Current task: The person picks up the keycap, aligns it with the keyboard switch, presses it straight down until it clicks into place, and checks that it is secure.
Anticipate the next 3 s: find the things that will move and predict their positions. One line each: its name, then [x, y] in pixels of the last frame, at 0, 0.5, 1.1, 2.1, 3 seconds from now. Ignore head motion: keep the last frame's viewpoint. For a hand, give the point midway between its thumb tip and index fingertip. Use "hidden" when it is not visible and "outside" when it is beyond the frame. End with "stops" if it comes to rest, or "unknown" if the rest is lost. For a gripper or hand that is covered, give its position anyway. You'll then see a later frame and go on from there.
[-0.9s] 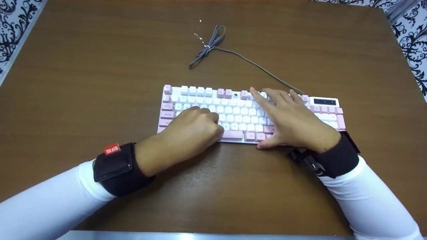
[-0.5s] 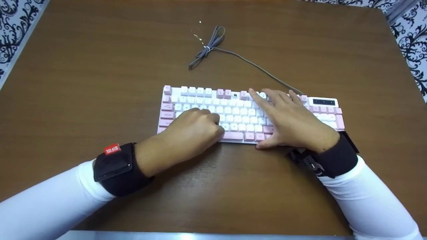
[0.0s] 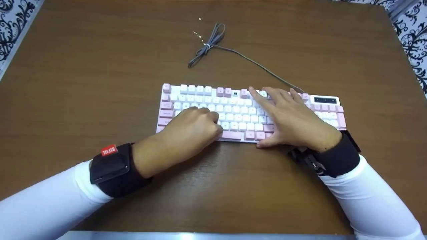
left hand: [212, 133] [217, 131] [218, 134] [222, 135] [214, 134]

